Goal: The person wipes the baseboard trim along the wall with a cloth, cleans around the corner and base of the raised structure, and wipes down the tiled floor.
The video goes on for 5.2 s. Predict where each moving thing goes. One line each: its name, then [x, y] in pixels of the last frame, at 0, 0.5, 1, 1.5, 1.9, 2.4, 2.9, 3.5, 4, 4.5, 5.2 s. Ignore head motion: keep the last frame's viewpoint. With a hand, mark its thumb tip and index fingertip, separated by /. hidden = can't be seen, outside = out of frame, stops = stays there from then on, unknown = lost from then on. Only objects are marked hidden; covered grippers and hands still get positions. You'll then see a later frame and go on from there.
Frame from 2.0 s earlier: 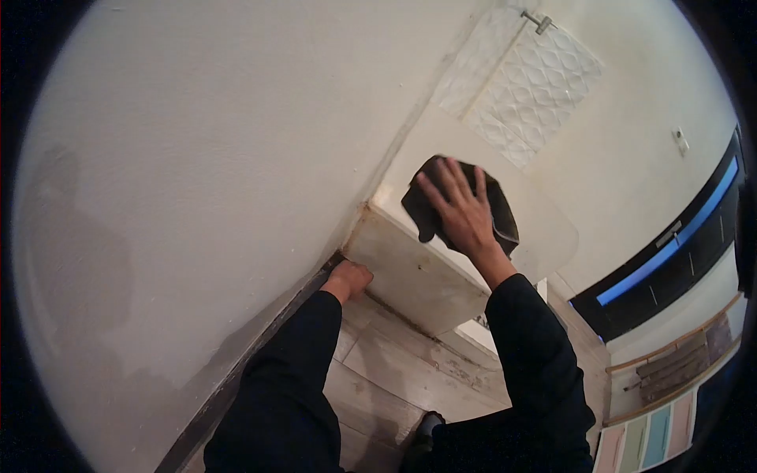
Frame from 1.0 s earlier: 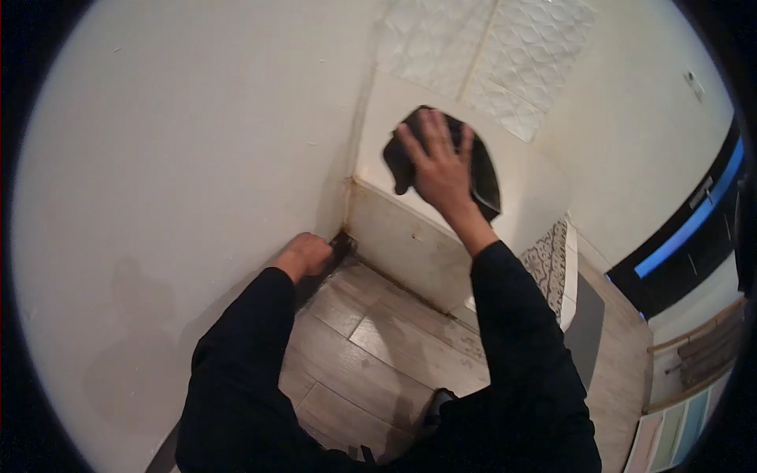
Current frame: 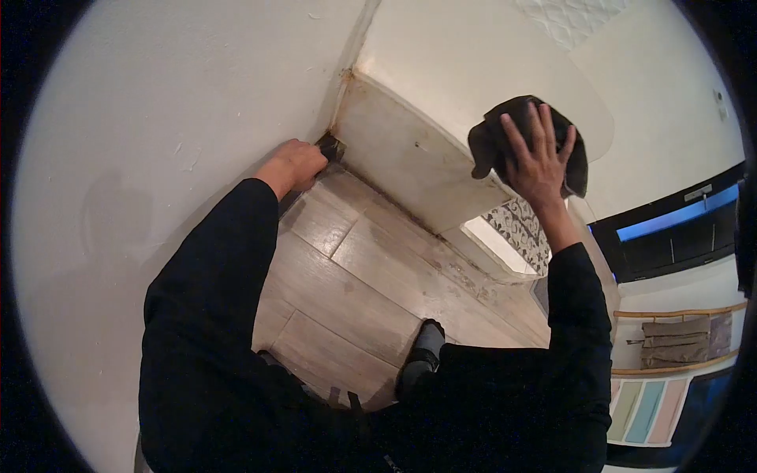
dark olive-gray cleaning cloth: [529, 144] [437, 139] [379, 124] [400, 164] [450, 181] [486, 203] [533, 152] [473, 219] [466, 223] [439, 212] [378, 153]
left hand: [304, 176]/[307, 172] [293, 187]/[294, 183] [285, 204]/[287, 196] [291, 193]/[293, 189] [297, 190]/[297, 185] [287, 195]/[289, 187] [294, 191]/[296, 183] [284, 185]/[287, 180] [284, 186]/[287, 178] [284, 176]/[286, 174] [287, 178]/[289, 173]
right hand: [511, 149]/[502, 116] [416, 141]/[390, 120] [354, 126]/[338, 108] [378, 174]/[362, 161] [428, 188]/[409, 170] [470, 210]/[451, 189] [535, 147]/[534, 111] [457, 222]/[433, 208] [447, 231]/[428, 216] [420, 220]/[403, 210] [359, 158]/[337, 147]

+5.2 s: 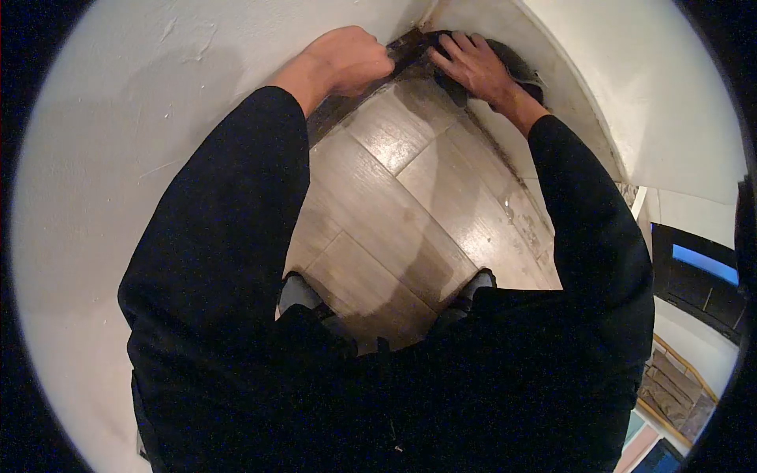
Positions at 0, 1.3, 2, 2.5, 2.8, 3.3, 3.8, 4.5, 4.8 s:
dark olive-gray cleaning cloth: [483, 67] [525, 301] [558, 281] [542, 306] [548, 291] [526, 235] [516, 200] [489, 203] [490, 218]
left hand: [358, 73]/[361, 68] [357, 274]/[351, 259] [371, 271]/[360, 256] stops
right hand: [456, 66]/[430, 47] [511, 293]/[537, 291] [554, 277]/[567, 273] [534, 312]/[550, 298] [544, 293]/[558, 289] [514, 234]/[536, 223] [506, 203]/[519, 185] [478, 214]/[483, 187] [481, 232]/[485, 206]

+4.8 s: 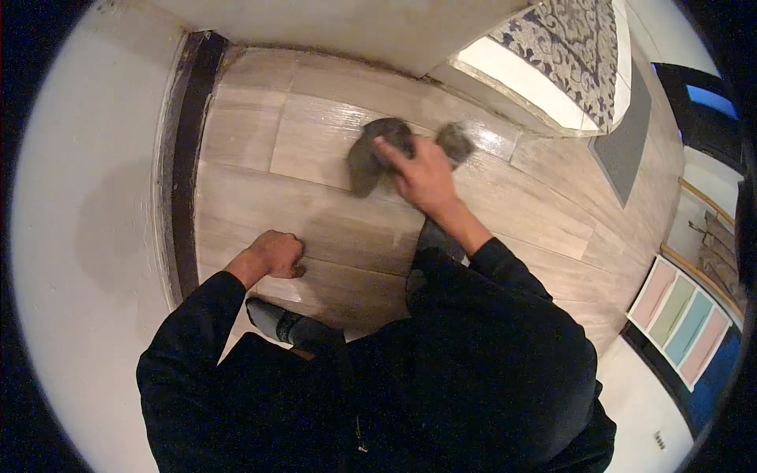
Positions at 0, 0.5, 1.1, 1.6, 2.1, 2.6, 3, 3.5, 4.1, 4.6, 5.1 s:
dark olive-gray cleaning cloth: [400, 150] [420, 141] [418, 175] [457, 143] [328, 196] [270, 94] [283, 176] [477, 157] [444, 164] [437, 168] [322, 289]
left hand: [301, 272]/[287, 260] [300, 270]/[288, 259] [301, 272]/[287, 261] [300, 273]/[287, 262] [298, 274]/[288, 261] [297, 272]/[293, 259] [296, 272]/[289, 261] [312, 266]/[301, 256] [418, 222]/[409, 195] [389, 158]/[356, 152] [178, 360]/[154, 337]
right hand: [401, 170]/[380, 141] [419, 159]/[414, 124] [423, 191]/[411, 169] [452, 156]/[462, 131] [333, 211]/[307, 192] [270, 108]/[253, 83] [292, 193]/[259, 184] [491, 149]/[495, 136] [429, 202]/[436, 196] [495, 145]/[517, 112] [502, 283]/[501, 262]

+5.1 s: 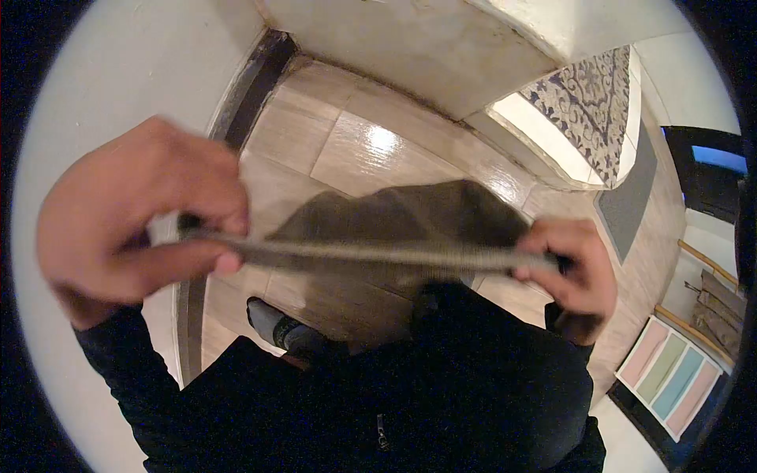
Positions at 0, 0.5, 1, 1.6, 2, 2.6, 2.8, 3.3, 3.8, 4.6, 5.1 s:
dark olive-gray cleaning cloth: [396, 234] [335, 229] [327, 209] [400, 187] [360, 177] [426, 188] [421, 198] [524, 250] [498, 222] [500, 310] [552, 247]
left hand: [233, 272]/[213, 244] [322, 140]/[317, 99] [342, 217]/[339, 165] [459, 218]/[478, 172] [372, 169]/[369, 123] [405, 232]/[417, 216] [369, 138]/[366, 110] [398, 175]/[393, 130] unknown
right hand: [521, 273]/[521, 256] [449, 187]/[452, 148] [441, 277]/[450, 249] [449, 269]/[467, 253] [433, 214]/[434, 197] [408, 205]/[409, 179] [370, 211]/[368, 173] [527, 236]/[550, 223] [472, 216]/[499, 188] [492, 305]/[524, 299] [576, 234]/[594, 228]

